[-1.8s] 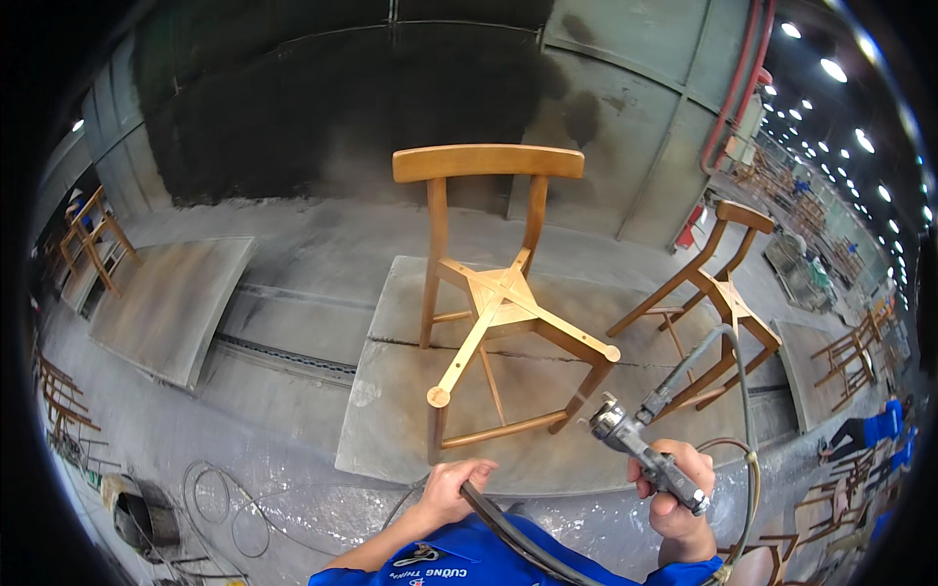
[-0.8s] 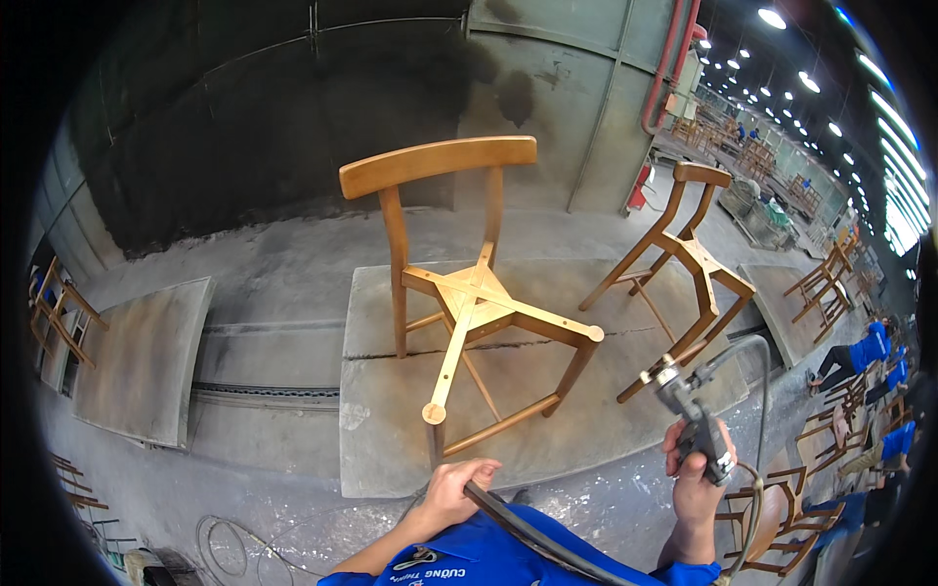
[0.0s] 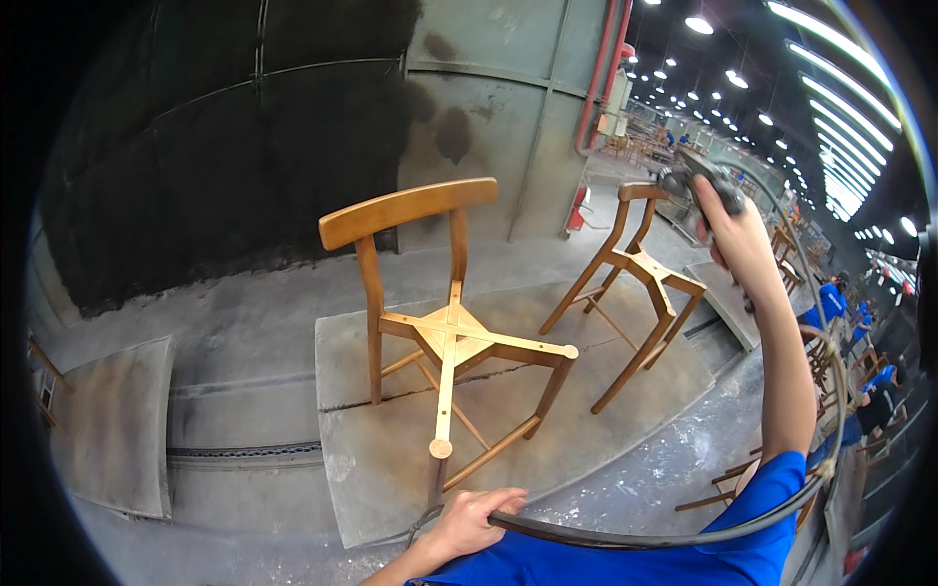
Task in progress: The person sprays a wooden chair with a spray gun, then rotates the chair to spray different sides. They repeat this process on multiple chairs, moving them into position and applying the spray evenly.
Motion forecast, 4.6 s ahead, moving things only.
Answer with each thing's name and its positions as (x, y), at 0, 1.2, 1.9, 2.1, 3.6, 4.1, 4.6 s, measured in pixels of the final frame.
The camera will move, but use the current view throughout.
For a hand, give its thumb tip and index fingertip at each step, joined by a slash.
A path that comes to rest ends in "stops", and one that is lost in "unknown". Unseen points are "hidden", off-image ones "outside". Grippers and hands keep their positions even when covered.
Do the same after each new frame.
metal spray gun: (703, 179) (223, 450) (252, 476) (254, 477) outside (309, 581) (262, 530)
black spray hose: (616, 539) outside (202, 580) (189, 564) (192, 571) outside (145, 542)
left hand: (512, 511)/(522, 492) outside (167, 460)/(178, 469) (160, 451)/(171, 461) (214, 494)/(222, 499) (233, 501)/(242, 505) (187, 454)/(202, 469)
right hand: (701, 182)/(704, 221) (216, 529)/(316, 476) (239, 484)/(264, 493) (243, 486)/(265, 492) outside outside (261, 554)/(267, 551)

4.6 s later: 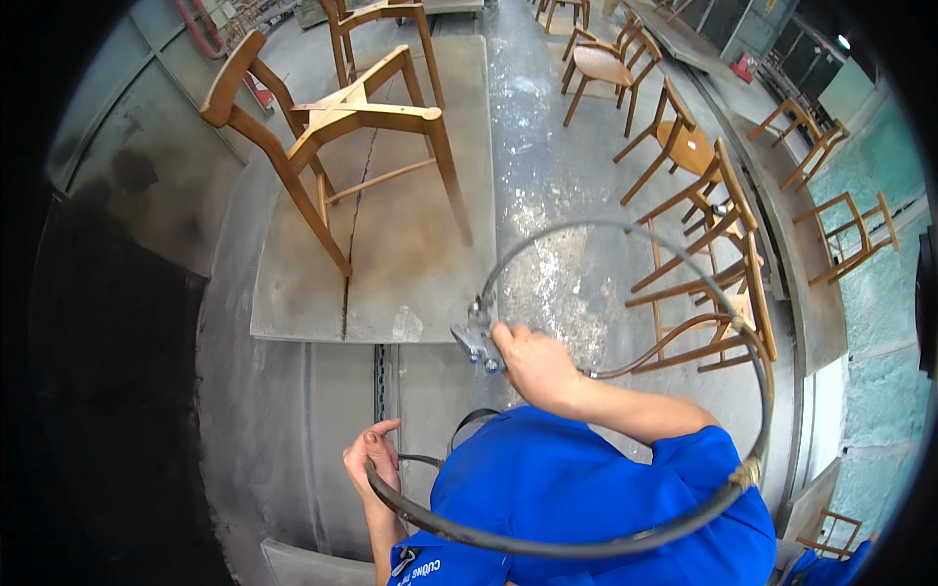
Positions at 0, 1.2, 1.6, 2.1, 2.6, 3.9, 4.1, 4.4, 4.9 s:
metal spray gun: (479, 343) (612, 97) (582, 78) (531, 52) (558, 42) (569, 98) (531, 122) (451, 129) (436, 250)
black spray hose: (535, 549) (651, 223) (619, 138) (591, 104) (616, 97) (634, 139) (651, 217) (633, 323) (575, 359)
left hand: (371, 427)/(394, 425) (536, 185)/(539, 202) (541, 147)/(543, 157) (520, 125)/(520, 131) (535, 126)/(531, 122) (543, 163)/(543, 175) (517, 252)/(517, 259) (479, 400)/(483, 396) (466, 465)/(473, 457)
right hand: (512, 356)/(509, 338) (610, 105)/(614, 105) (588, 82)/(596, 87) (538, 51)/(540, 63) (564, 44)/(572, 53) (580, 103)/(560, 106) (543, 135)/(511, 109) (459, 144)/(438, 120) (443, 266)/(415, 249)

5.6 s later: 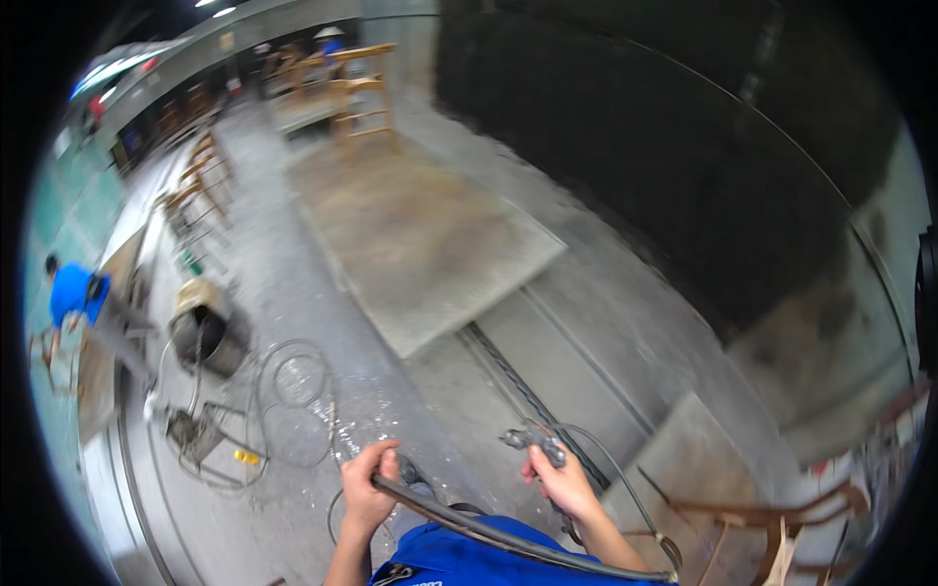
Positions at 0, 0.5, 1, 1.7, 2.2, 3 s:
metal spray gun: (536, 444) (408, 315) (353, 243) (286, 172) (289, 143) (321, 139)
black spray hose: (498, 538) (354, 407) (321, 305) (285, 210) (276, 191) (258, 102)
left hand: (387, 453)/(391, 448) (254, 391)/(258, 392) (268, 311)/(271, 315) (237, 232)/(241, 237) (241, 206)/(245, 209) (253, 107)/(260, 101)
right hand: (533, 447)/(533, 432) (406, 311)/(404, 326) (350, 238)/(352, 251) (283, 168)/(286, 179) (289, 140)/(288, 149) (318, 138)/(317, 145)

